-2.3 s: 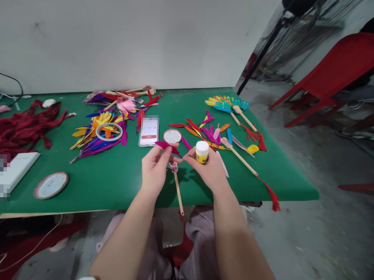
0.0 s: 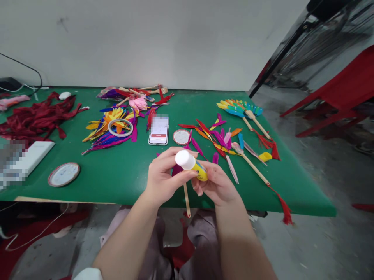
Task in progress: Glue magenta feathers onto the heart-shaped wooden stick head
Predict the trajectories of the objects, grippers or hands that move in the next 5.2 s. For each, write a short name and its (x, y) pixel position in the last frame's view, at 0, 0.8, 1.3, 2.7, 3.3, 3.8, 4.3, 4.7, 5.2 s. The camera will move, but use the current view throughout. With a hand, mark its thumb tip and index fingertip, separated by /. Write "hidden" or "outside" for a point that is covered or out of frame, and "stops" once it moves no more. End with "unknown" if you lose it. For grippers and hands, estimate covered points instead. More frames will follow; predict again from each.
yellow and white glue stick: (192, 165) (206, 162) (268, 144) (236, 155) (243, 158) (242, 158) stops
magenta feather: (177, 167) (184, 163) (193, 138) (225, 161) (232, 169) (231, 167) (232, 168) (233, 168) (228, 166)
left hand: (193, 170)/(197, 158) (200, 176)/(203, 152) (201, 145)/(193, 114) (222, 165)/(227, 162) (225, 172)/(233, 170) (222, 170)/(231, 166) (222, 172)/(233, 167) (223, 173)/(234, 166) (217, 171)/(228, 165)
right hand: (208, 169)/(190, 169) (222, 154)/(208, 162) (294, 114)/(270, 131) (245, 136)/(236, 146) (248, 137)/(242, 148) (247, 137)/(240, 148) (249, 134)/(238, 148) stops

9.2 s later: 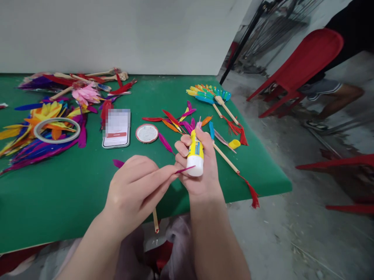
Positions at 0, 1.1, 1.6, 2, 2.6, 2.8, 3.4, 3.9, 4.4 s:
yellow and white glue stick: (196, 155) (186, 138) (181, 137) (182, 144) (187, 148) (188, 149) (189, 152) (189, 151) (187, 139)
magenta feather: (182, 170) (165, 153) (152, 150) (147, 150) (169, 160) (171, 160) (173, 163) (175, 164) (158, 154)
left hand: (169, 178)/(177, 170) (162, 160)/(165, 154) (149, 160)/(151, 151) (144, 158)/(150, 149) (161, 167)/(167, 160) (162, 169)/(169, 161) (163, 172)/(171, 164) (165, 172)/(170, 165) (153, 162)/(157, 159)
right hand: (203, 122)/(192, 144) (204, 122)/(189, 132) (193, 126)/(189, 121) (198, 127)/(192, 127) (203, 123)/(197, 130) (202, 124)/(196, 131) (203, 120)/(188, 136) (201, 124)/(188, 137) (201, 127)/(186, 126)

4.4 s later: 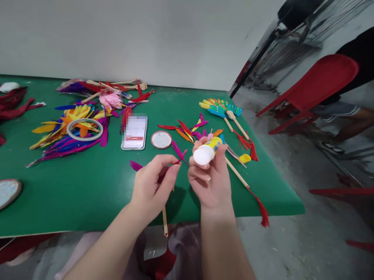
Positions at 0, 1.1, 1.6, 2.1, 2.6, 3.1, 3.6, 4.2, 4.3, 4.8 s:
yellow and white glue stick: (207, 151) (196, 155) (197, 155) (198, 156) (198, 155) (198, 156) (199, 157) (203, 162) stops
magenta feather: (179, 161) (179, 159) (184, 161) (179, 160) (184, 161) (180, 161) (184, 162) (194, 172) (192, 169) (194, 173)
left hand: (174, 168)/(178, 166) (174, 164)/(176, 159) (176, 167)/(179, 161) (175, 165)/(178, 160) (177, 167)/(180, 163) (177, 167)/(179, 162) (177, 169)/(181, 163) (184, 176)/(189, 172) (183, 174)/(187, 169) (184, 175)/(188, 173)
right hand: (222, 142)/(206, 139) (209, 138)/(195, 146) (208, 138)/(196, 146) (208, 138)/(196, 147) (208, 138)/(195, 147) (209, 138)/(197, 147) (207, 138)/(197, 151) (208, 140)/(201, 153) stops

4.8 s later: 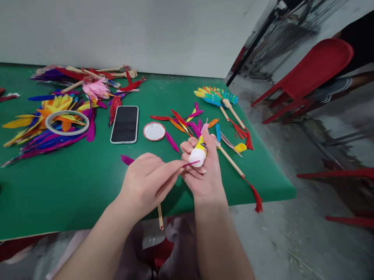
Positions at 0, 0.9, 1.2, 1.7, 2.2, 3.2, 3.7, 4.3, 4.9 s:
magenta feather: (189, 165) (185, 163) (187, 162) (187, 163) (184, 160) (176, 157) (182, 158) (187, 161) (182, 158)
left hand: (177, 168)/(182, 164) (176, 168)/(181, 164) (178, 167)/(185, 162) (175, 168)/(181, 164) (175, 166)/(178, 164) (170, 162)/(174, 161) (175, 162)/(178, 158) stops
right hand: (205, 127)/(197, 144) (214, 124)/(199, 144) (210, 125)/(198, 144) (208, 125)/(197, 144) (207, 125)/(196, 144) (206, 126)/(198, 144) (200, 128)/(194, 144) stops

